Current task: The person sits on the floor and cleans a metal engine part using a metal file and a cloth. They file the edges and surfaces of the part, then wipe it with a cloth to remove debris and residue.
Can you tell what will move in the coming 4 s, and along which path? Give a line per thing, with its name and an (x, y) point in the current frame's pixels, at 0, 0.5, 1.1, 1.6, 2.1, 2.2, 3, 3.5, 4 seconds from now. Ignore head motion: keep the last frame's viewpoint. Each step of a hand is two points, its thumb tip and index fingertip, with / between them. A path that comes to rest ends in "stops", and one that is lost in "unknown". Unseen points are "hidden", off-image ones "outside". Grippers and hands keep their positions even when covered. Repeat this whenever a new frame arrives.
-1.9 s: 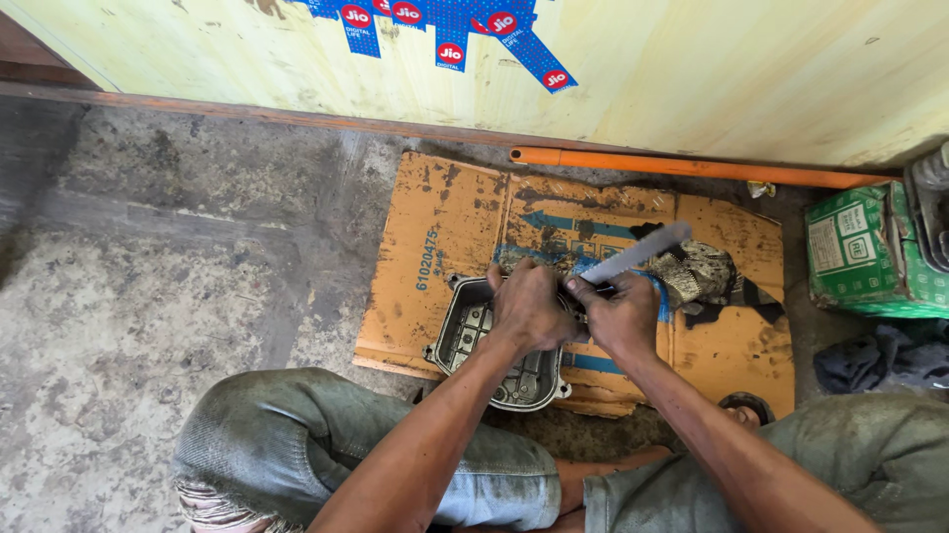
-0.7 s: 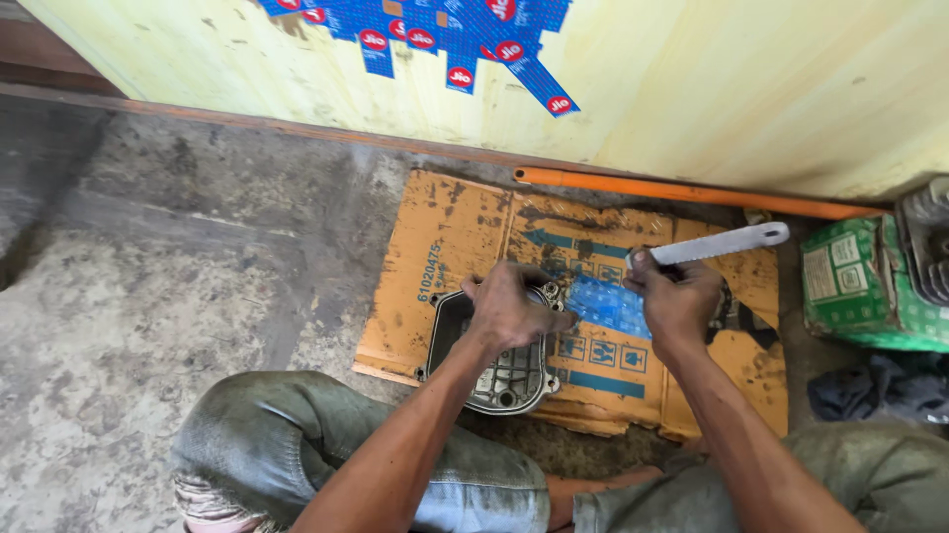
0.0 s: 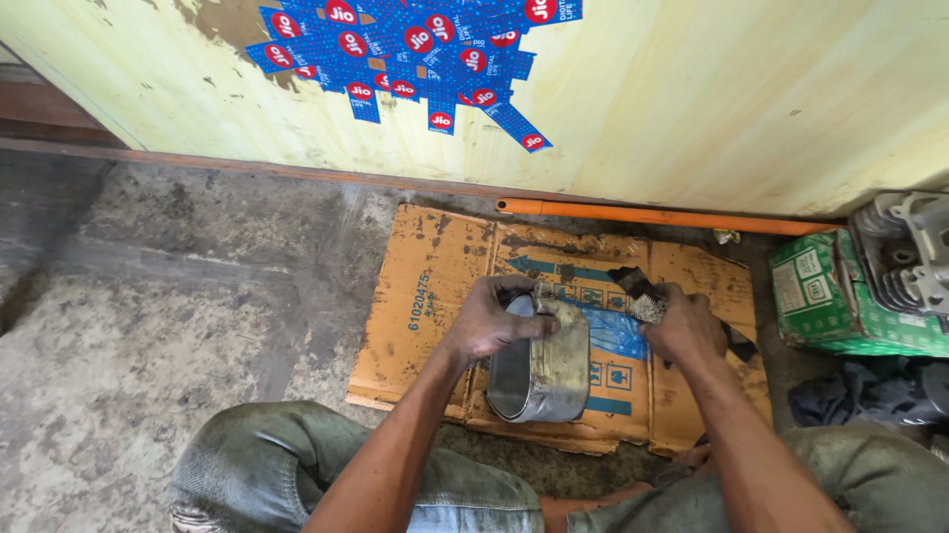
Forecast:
grey metal engine cover: (540, 358) (541, 364) (537, 362) (537, 363) (530, 354) (527, 355) (525, 355) stops
dirty black and white cloth: (667, 308) (536, 297) (565, 252) (625, 281) (694, 342) stops
left hand: (553, 332)/(543, 294) (548, 334)/(534, 262) (547, 334)/(525, 256) (553, 336)/(547, 282) (539, 324)/(533, 282) (542, 320)/(532, 286) (534, 324)/(528, 276) (524, 322)/(527, 284) (526, 327)/(531, 283)
right hand: (635, 328)/(665, 283) (548, 304)/(543, 281) (556, 255)/(548, 225) (642, 288)/(622, 266) (583, 384)/(598, 360) (576, 371)/(591, 348) (597, 365)/(579, 346) (594, 366)/(580, 343) (565, 261)/(558, 250)

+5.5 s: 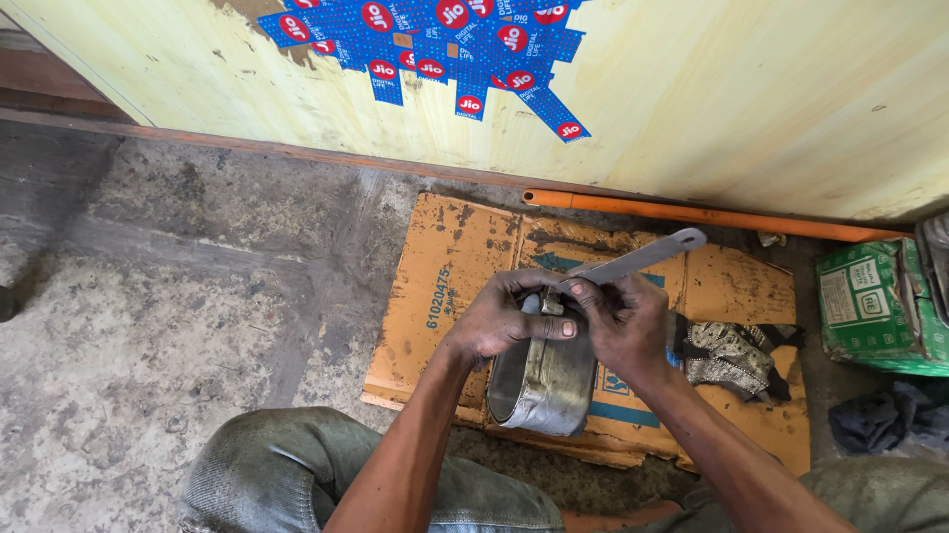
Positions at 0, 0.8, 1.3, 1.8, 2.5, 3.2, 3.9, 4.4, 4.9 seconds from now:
flat serrated metal blade: (630, 262) (640, 253) (631, 256) (625, 250) (616, 242) (625, 256) (620, 246) stops
left hand: (574, 335)/(575, 292) (573, 332)/(574, 287) (575, 334)/(577, 290) (572, 336)/(578, 292) (574, 339)/(580, 298) (565, 342)/(569, 295) (561, 347)/(552, 299) (563, 341)/(561, 290) (564, 336)/(561, 273)
right hand: (576, 288)/(575, 279) (586, 286)/(587, 288) (570, 287)/(573, 282) (565, 288)/(566, 284) (560, 284)/(567, 285) (567, 299)/(567, 293) stops

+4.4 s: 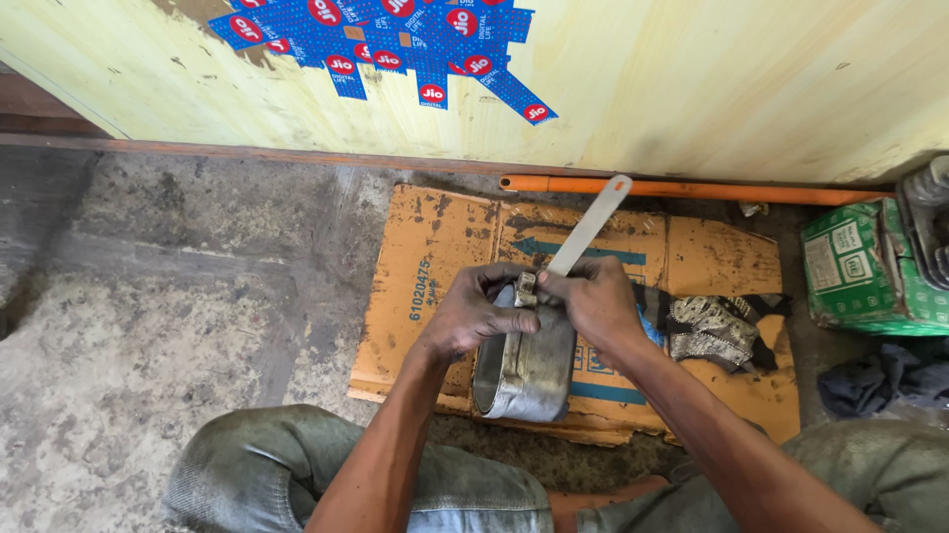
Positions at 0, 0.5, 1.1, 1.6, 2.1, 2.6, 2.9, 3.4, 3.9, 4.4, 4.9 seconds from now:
grey metal engine cover: (525, 357) (526, 353) (528, 351) (529, 352) (532, 348) (512, 317) (513, 297) (511, 332) stops
flat serrated metal blade: (586, 232) (604, 231) (617, 229) (620, 236) (685, 220) (661, 262) (676, 251) (684, 245) (580, 264) (541, 268) (500, 262)
left hand: (538, 328)/(538, 277) (538, 322)/(537, 260) (539, 320)/(536, 261) (540, 320)/(539, 263) (546, 313)/(534, 264) (478, 309)/(507, 264) (485, 266)/(494, 245) (458, 249)/(472, 285) (469, 257)/(474, 298) stops
right hand: (546, 277)/(544, 285) (547, 276)/(541, 280) (548, 285)/(548, 285) (553, 282)/(552, 281) (590, 249)/(590, 251) (555, 277)/(552, 288) (574, 259)/(574, 272) (596, 246)/(593, 251) (539, 285)/(537, 287) (529, 289)/(529, 293) (519, 291)/(515, 291)

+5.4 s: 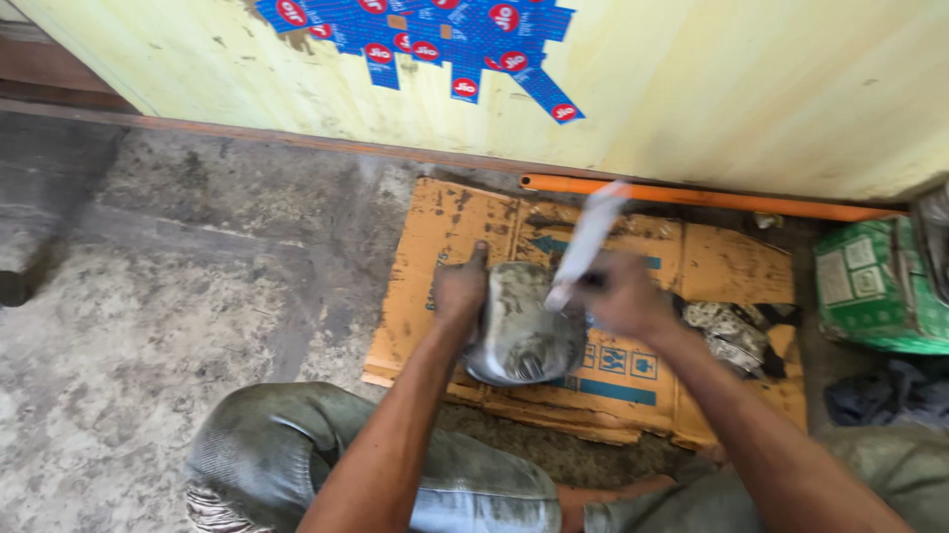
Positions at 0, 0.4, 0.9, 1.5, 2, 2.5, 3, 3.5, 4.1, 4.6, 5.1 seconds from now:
grey metal engine cover: (526, 324) (467, 268) (447, 242) (434, 232) (432, 226) (444, 236) (465, 258) (470, 249) (505, 273) (533, 311) (530, 308)
flat serrated metal blade: (587, 244) (648, 340) stops
dirty black and white cloth: (733, 335) (733, 335) (733, 335) (665, 257) (535, 387) (536, 382) (539, 305) (509, 331) (611, 334) (721, 268) (506, 241)
small dark sandpaper strip: (547, 351) (547, 351) (562, 331) hidden hidden hidden hidden hidden hidden (643, 289) (643, 289)
left hand: (483, 242)/(482, 269) (391, 227)/(436, 222) (367, 228)/(409, 206) (363, 231)/(394, 206) (358, 232)/(389, 204) (362, 238)/(397, 210) (382, 242)/(421, 221) (386, 234)/(425, 213) (420, 239)/(460, 242) (503, 281)/(471, 253) (524, 370)/(479, 258)
right hand: (567, 296)/(565, 287) (656, 329)/(651, 314) (572, 343)/(569, 308) (640, 262)/(653, 257) (561, 411)/(537, 414) (556, 392)/(556, 394) (542, 330)/(530, 311) (538, 331)/(519, 289) (616, 359)/(613, 348) (701, 265)/(718, 229) (504, 240)/(516, 224)

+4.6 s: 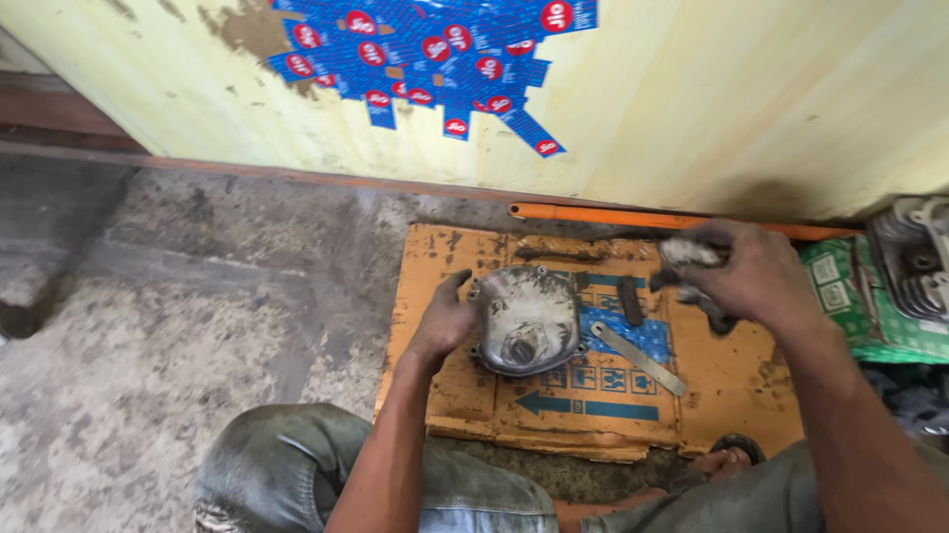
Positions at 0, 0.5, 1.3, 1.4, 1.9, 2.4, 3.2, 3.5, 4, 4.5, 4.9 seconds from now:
grey metal engine cover: (526, 321) (524, 318) (526, 314) (526, 312) (538, 312) (543, 313) (527, 313) (530, 311) (531, 312) (530, 308) (518, 310)
dirty black and white cloth: (694, 274) (500, 253) (569, 311) (557, 283) (672, 395) (688, 385) stops
left hand: (497, 292)/(467, 267) (518, 377)/(475, 273) (513, 375)/(493, 263) (515, 373)/(493, 263) (526, 379)/(498, 261) (542, 375)/(552, 258) (544, 368)/(520, 253) (545, 368)/(521, 253) (548, 369)/(526, 253) (551, 367)/(519, 252) (555, 364)/(500, 253)
right hand: (679, 275)/(694, 241) (498, 254)/(509, 240) (565, 313)/(559, 291) (552, 271)/(554, 257) (638, 343)/(649, 344) (626, 286)/(630, 276) (573, 372)/(546, 294) (590, 376)/(557, 299) (585, 375)/(567, 294) (571, 369)/(566, 282) (569, 388)/(563, 290)

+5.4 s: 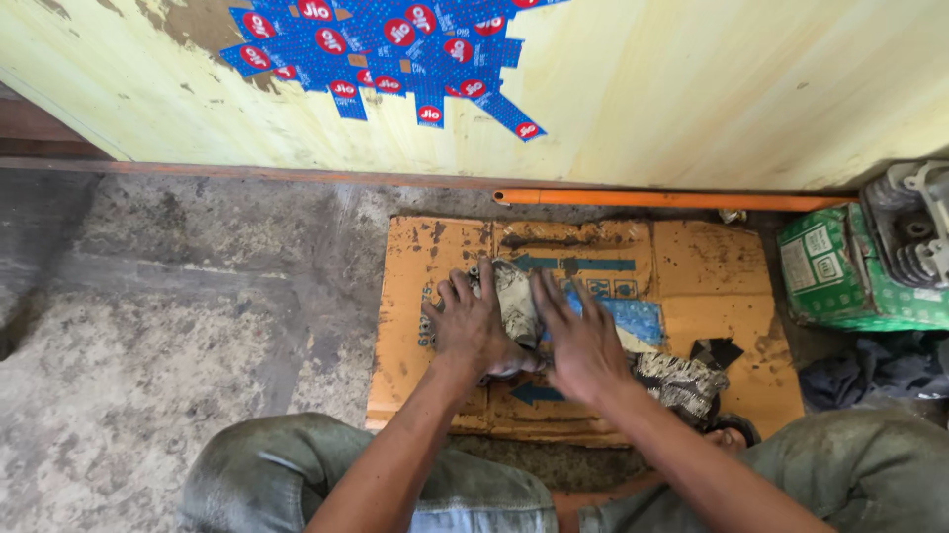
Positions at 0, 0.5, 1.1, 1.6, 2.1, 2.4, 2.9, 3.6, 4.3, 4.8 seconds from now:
grey metal engine cover: (495, 317) (500, 314) (496, 319) (497, 322) (494, 320) (491, 318) (494, 321) (488, 319) (478, 329) (478, 329)
small dark sandpaper strip: hidden (556, 332) (539, 312) (547, 307) hidden hidden hidden (516, 274) (544, 280) (547, 296)
left hand: (533, 374)/(478, 259) (529, 384)/(480, 261) (524, 386)/(480, 262) (529, 386)/(481, 264) (526, 387)/(480, 265) (525, 384)/(478, 264) (526, 386)/(481, 266) (524, 384)/(477, 265) (539, 285)/(539, 289) (535, 296)/(539, 298)
right hand: (551, 380)/(541, 282) (559, 391)/(558, 317) (540, 391)/(543, 297) (541, 331)/(542, 309) (531, 324)/(533, 281) (533, 333)/(524, 291) (515, 297)/(509, 254) (514, 304)/(516, 268) (542, 315)/(542, 249) (541, 325)/(536, 273)

